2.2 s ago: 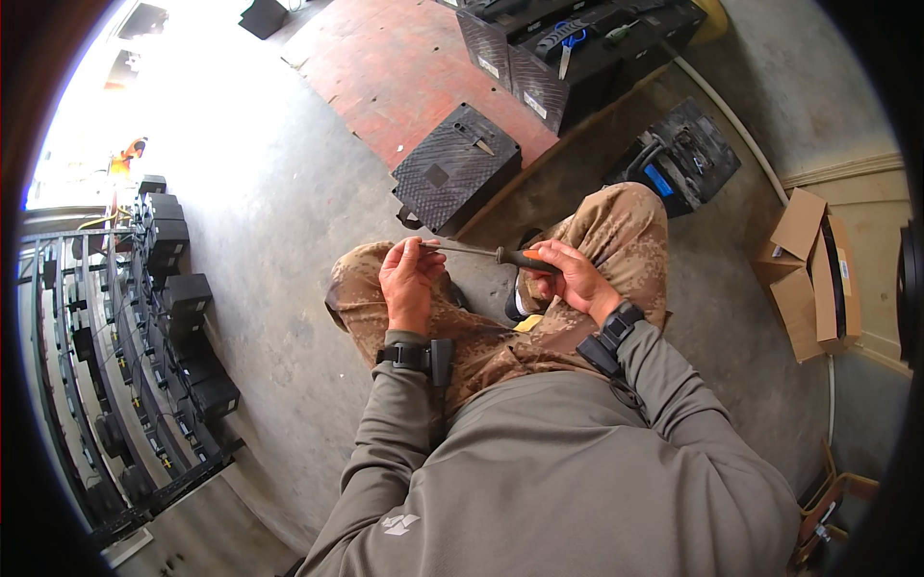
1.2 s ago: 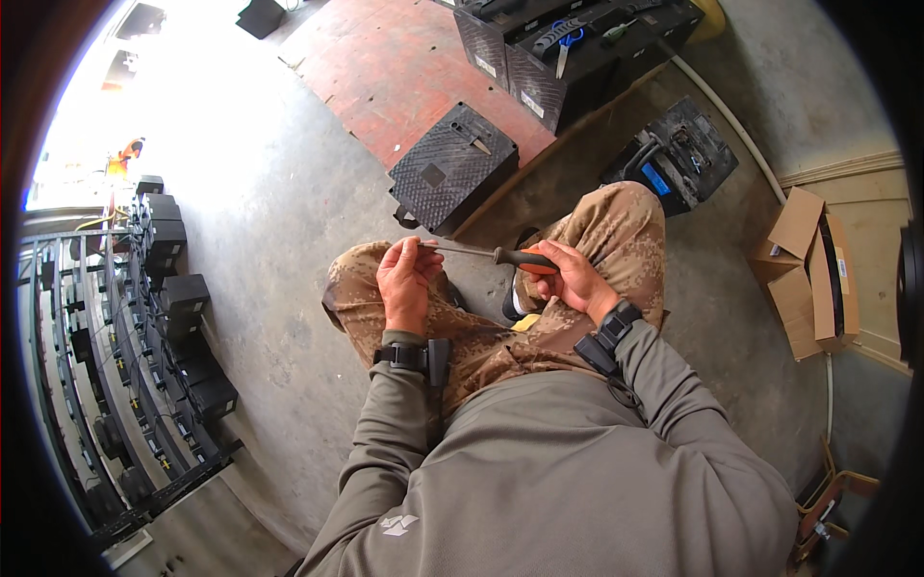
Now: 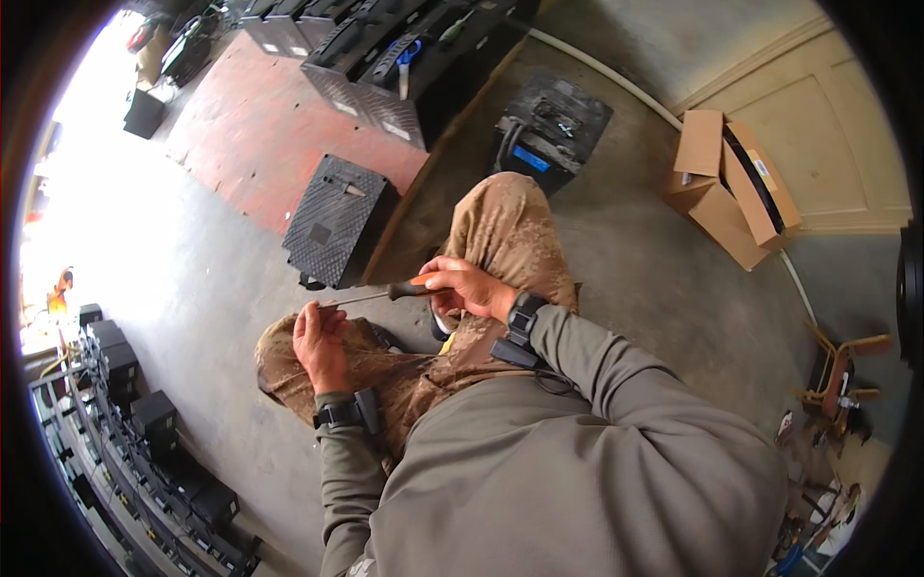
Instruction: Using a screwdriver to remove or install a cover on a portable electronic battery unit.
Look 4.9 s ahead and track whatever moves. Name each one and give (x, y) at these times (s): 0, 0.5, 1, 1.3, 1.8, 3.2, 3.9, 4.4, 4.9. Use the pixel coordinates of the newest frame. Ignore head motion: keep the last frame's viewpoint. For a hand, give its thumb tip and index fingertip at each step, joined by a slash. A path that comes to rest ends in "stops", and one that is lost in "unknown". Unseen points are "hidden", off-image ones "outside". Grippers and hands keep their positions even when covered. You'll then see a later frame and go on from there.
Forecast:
screwdriver with black and orange handle: (394, 291) (400, 289) (400, 287) (399, 288) (399, 289) (396, 289) (397, 289) (385, 300) (385, 308)
right hand: (427, 275)/(423, 275) (435, 268)/(432, 276) (435, 270)/(433, 272) (436, 271)/(432, 274) (435, 271)/(433, 274) (434, 267)/(426, 278) (434, 274)/(428, 273) (424, 285)/(417, 278) (422, 296)/(416, 288)

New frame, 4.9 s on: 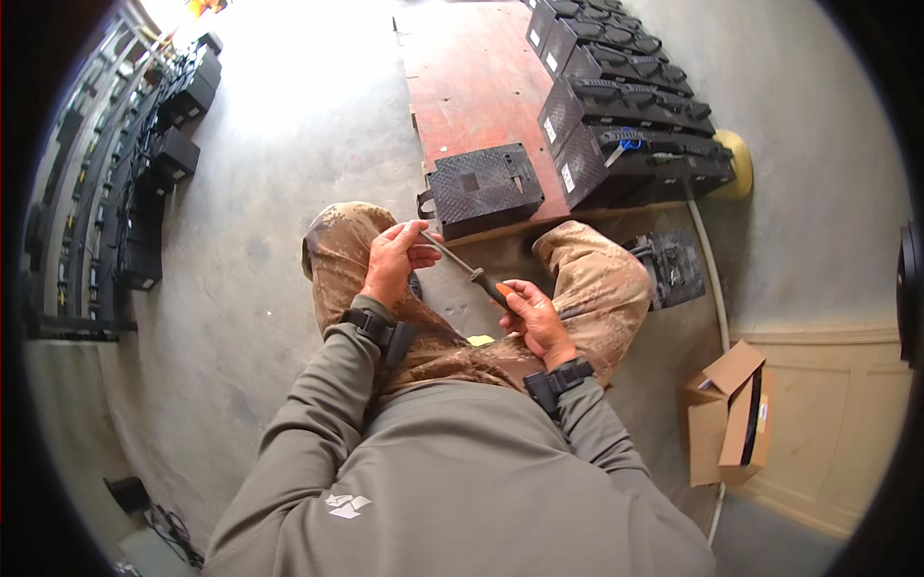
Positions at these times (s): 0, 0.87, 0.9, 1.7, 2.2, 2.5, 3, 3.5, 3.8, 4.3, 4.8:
screwdriver with black and orange handle: (476, 276) (477, 290) (474, 290) (463, 292) (467, 290) (454, 293) (458, 287) (483, 268) (495, 230) (486, 210) (476, 194)
left hand: (413, 222)/(425, 226) (402, 251)/(415, 255) (399, 251)/(412, 255) (389, 245)/(402, 249) (394, 243)/(409, 246) (385, 254)/(397, 257) (389, 248)/(401, 251) (423, 218)/(435, 218) (451, 296)/(452, 296) stops
right hand: (509, 294)/(503, 285) (505, 313)/(504, 296) (503, 314)/(501, 296) (492, 321)/(491, 300) (495, 320)/(497, 297) (485, 317)/(482, 297) (490, 310)/(487, 293) (515, 296)/(507, 279) (526, 257)/(521, 241) (511, 224)/(509, 208) (502, 200)/(499, 181)

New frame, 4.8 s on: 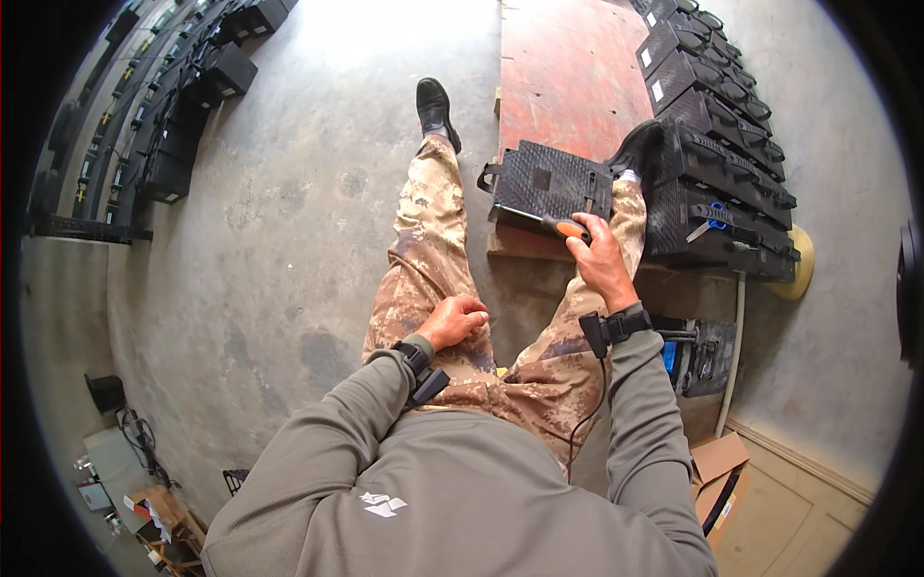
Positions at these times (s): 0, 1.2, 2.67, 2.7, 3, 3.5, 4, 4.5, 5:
screwdriver with black and orange handle: (549, 222) (430, 282) (502, 185) (505, 187) (507, 181) (506, 182) (491, 160) (484, 180) (484, 175)
left hand: (485, 315)/(486, 313) (475, 293)/(469, 296) (489, 179)/(513, 144) (492, 181)/(515, 141) (522, 185)/(491, 141) (504, 188)/(506, 139) (491, 140)/(486, 131) (481, 164)/(479, 152) (481, 160)/(478, 148)
right hand: (574, 238)/(577, 216) (515, 312)/(513, 305) (547, 321)/(548, 316) stops

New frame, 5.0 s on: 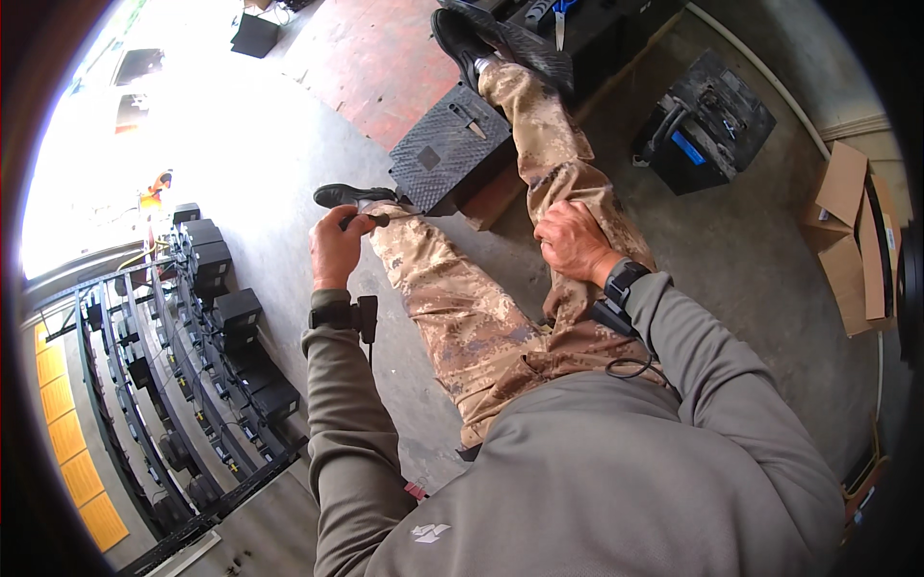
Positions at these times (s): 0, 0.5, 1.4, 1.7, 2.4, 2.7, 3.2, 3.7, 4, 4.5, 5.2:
screwdriver with black and orange handle: (381, 219) (383, 217) (402, 215) stops
left hand: (363, 218)/(358, 211) (367, 215)/(360, 207) (387, 204)/(377, 202) (390, 209)/(363, 191) (392, 203)/(368, 200) (398, 207)/(380, 178) (399, 208)/(380, 182) (398, 206)/(374, 194) (398, 200)/(366, 184) (402, 214)/(372, 181) (393, 205)/(362, 183)

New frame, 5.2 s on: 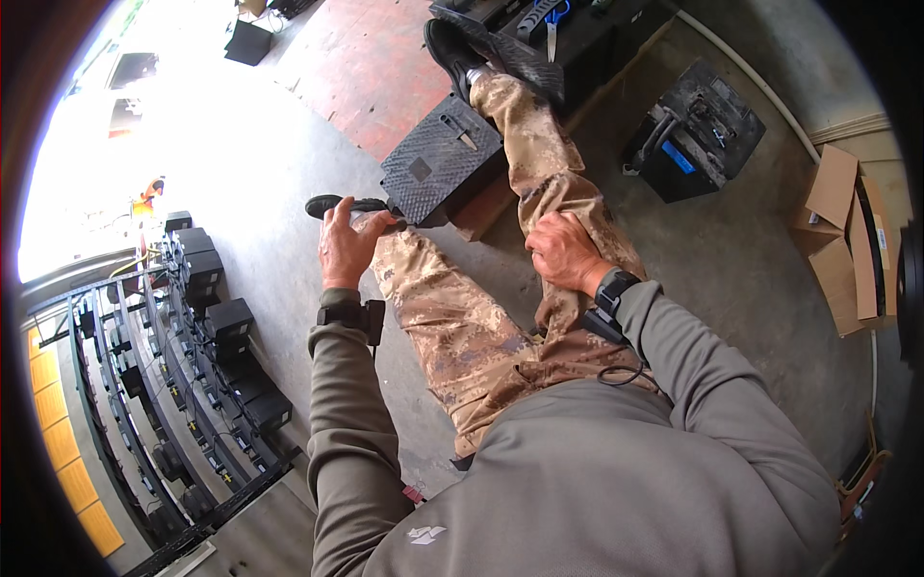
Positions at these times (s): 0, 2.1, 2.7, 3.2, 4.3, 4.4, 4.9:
left hand: (384, 218)/(353, 196) (388, 224)/(369, 198) (379, 225)/(361, 200) (391, 215)/(378, 206) (389, 226)/(374, 220) unknown

